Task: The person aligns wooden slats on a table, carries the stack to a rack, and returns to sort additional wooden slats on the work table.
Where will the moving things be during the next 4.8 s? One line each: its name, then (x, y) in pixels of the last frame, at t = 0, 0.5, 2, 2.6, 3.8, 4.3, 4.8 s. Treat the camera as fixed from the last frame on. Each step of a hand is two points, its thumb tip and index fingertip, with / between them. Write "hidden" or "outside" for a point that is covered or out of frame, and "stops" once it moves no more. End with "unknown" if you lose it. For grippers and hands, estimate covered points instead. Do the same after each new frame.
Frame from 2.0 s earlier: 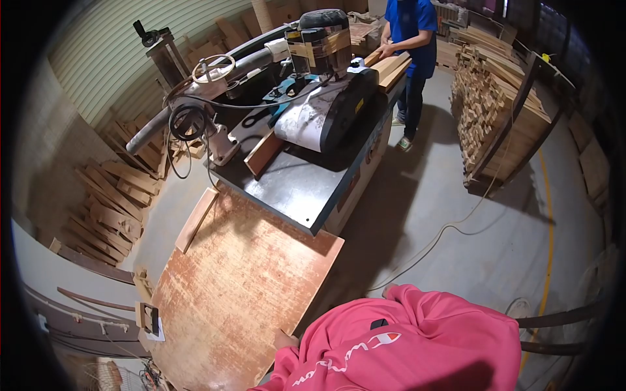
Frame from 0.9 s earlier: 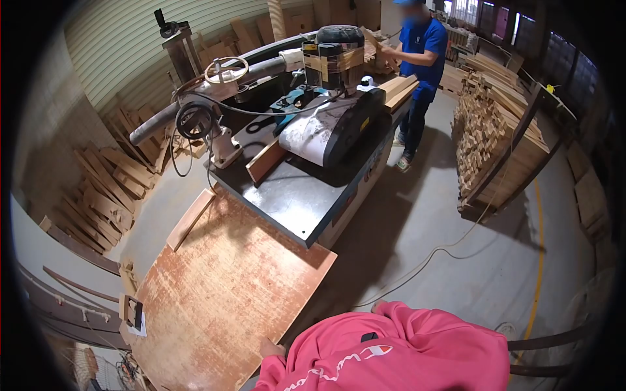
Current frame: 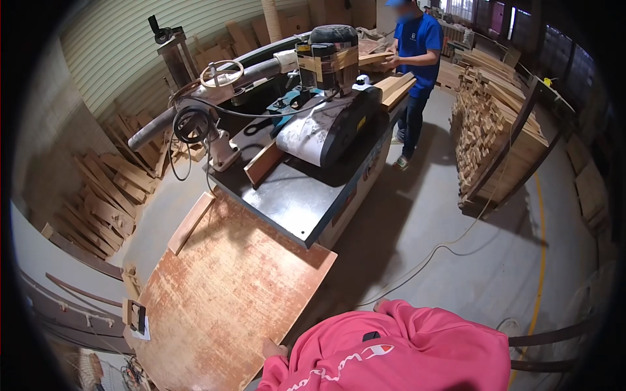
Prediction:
grooved wooden slat: hidden hidden hidden (281, 159) (243, 212) (229, 302) (227, 310)
left hand: (278, 347)/(272, 344) (278, 347)/(272, 343) (279, 347)/(273, 343) (275, 348)/(269, 343) (262, 365)/(256, 358) (243, 342)/(233, 344) (252, 355)/(242, 356)
right hand: (377, 313)/(378, 312) (377, 311)/(379, 312) (378, 312)/(380, 312) (365, 302)/(364, 305) (217, 231)/(219, 234) (239, 328)/(237, 330) (249, 328)/(250, 330)

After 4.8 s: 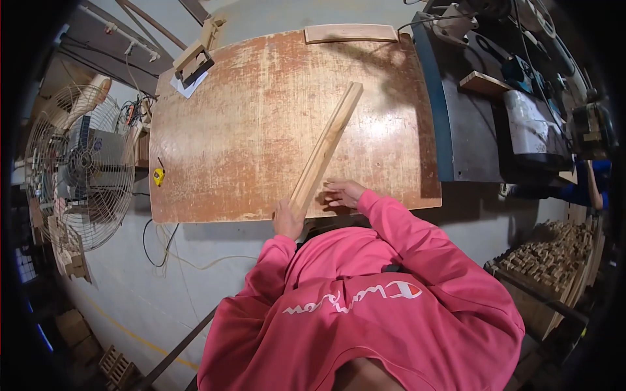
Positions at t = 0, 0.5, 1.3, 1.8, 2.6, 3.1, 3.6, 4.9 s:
grooved wooden slat: (326, 149) (292, 138) (291, 133) (286, 140) (246, 144) stops
grooved wooden slat with dark knot: hidden hidden hidden hidden (498, 104) (498, 104) (390, 111) (307, 148)
left hand: (302, 213)/(290, 203) (270, 203)/(256, 199) (290, 183)/(277, 174) (275, 191)/(261, 183) (267, 201)/(255, 196) (271, 203)/(257, 198) (268, 203)/(257, 197) (301, 200)/(278, 195)
right hand: (330, 187)/(325, 188) (385, 192)/(380, 194) (406, 194)/(401, 197) unknown

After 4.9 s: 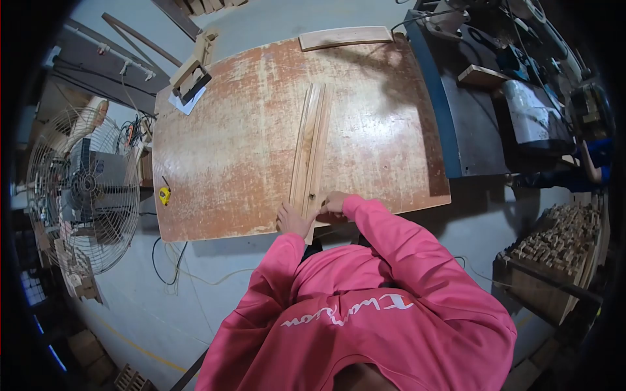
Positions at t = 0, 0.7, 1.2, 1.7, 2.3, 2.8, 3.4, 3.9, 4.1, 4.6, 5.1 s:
grooved wooden slat with dark knot: (314, 156) (264, 159) stops
grooved wooden slat: hidden (468, 87) (418, 89) (303, 156) (278, 161) stops
grooved wooden slat: hidden hidden hidden hidden hidden hidden (486, 92) (449, 82) (423, 92) (321, 158) (298, 153)
left hand: (312, 210)/(288, 206) (280, 202)/(258, 202) (271, 190)/(254, 185) (314, 213)/(310, 223) (296, 218)/(285, 224) (296, 221)/(287, 227) (294, 231)/(288, 233) (294, 225)/(284, 229) (289, 208)/(281, 221) (335, 225)/(329, 224) (315, 221)/(309, 225)
right hand: (325, 213)/(331, 215) (430, 128)/(422, 132) (384, 93)/(378, 94) (321, 193)/(317, 195) (342, 186)/(337, 188) (385, 173)/(377, 175) (454, 137)/(439, 137) (421, 82)/(420, 87) (387, 100)/(391, 100) (330, 193)/(323, 185) (302, 205)/(312, 185)

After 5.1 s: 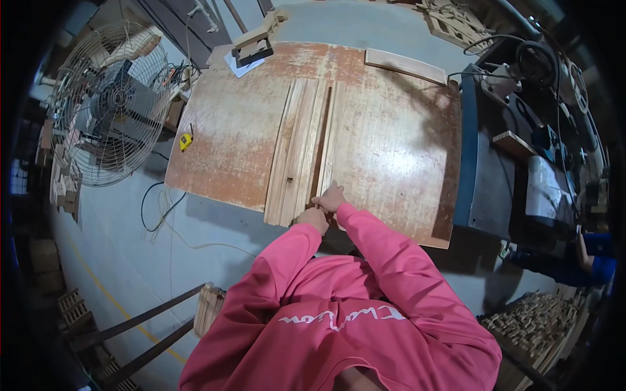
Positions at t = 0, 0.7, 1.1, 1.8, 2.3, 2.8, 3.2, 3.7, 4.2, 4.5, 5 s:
grooved wooden slat: hidden hidden (521, 162) (483, 139) (391, 153) (336, 147) hidden hidden hidden hidden hidden
bundle of wooden slats: hidden hidden hidden hidden hidden hidden (312, 157) (353, 157) (374, 182) (359, 214) (359, 220)
left hand: (322, 219)/(315, 220) (309, 201)/(291, 188) (310, 203)/(277, 186) unknown
right hand: (315, 200)/(331, 186) (459, 185)/(457, 182) (482, 187)/(475, 183) (474, 128)/(466, 129) (369, 182)/(367, 174) (335, 178)/(335, 175) (327, 173)/(341, 171) (393, 162)/(402, 159) (334, 213)/(326, 221) (339, 223)/(337, 227) (343, 235)/(347, 236)

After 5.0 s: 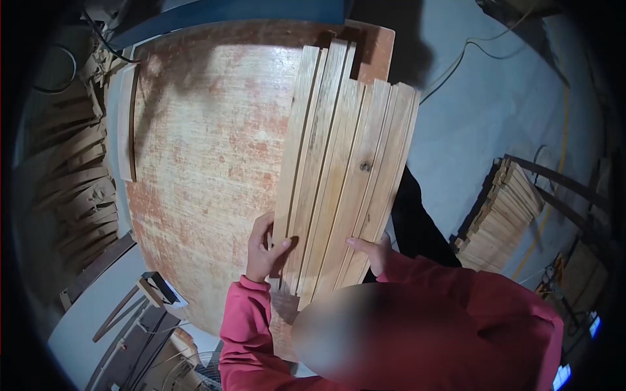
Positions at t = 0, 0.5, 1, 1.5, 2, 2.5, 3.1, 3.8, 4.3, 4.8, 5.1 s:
bundle of wooden slats: (337, 181) (340, 200) (476, 121) outside hidden hidden hidden hidden hidden hidden hidden
left hand: (289, 242)/(277, 217) (315, 272)/(307, 242) (554, 187)/(531, 140) unknown
right hand: (353, 245)/(356, 226) (382, 263)/(380, 243) (564, 185)/(553, 181) unknown

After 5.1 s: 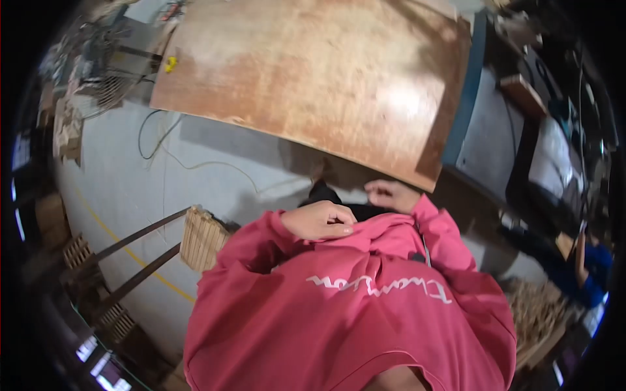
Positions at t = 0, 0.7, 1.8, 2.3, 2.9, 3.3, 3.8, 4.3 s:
grooved wooden slat: hidden hidden (528, 110) (528, 110) (447, 43) (326, 42) (321, 57) (312, 68)
grooved wooden slat: hidden hidden hidden hidden hidden hidden (514, 92) (478, 67)
left hand: (346, 227)/(341, 232) (301, 209)/(304, 203) (301, 219)/(312, 214) (346, 186)/(345, 186) (237, 183)/(236, 190) (262, 129)/(266, 116) (264, 122)/(260, 122) (266, 143)/(257, 144)
right hand: (373, 201)/(368, 191) (342, 224)/(339, 215) (399, 241)/(404, 238) (406, 193)/(406, 192) (401, 34)/(397, 36) (299, 74)/(298, 76) (350, 81)/(353, 82) (462, 47)/(451, 48)

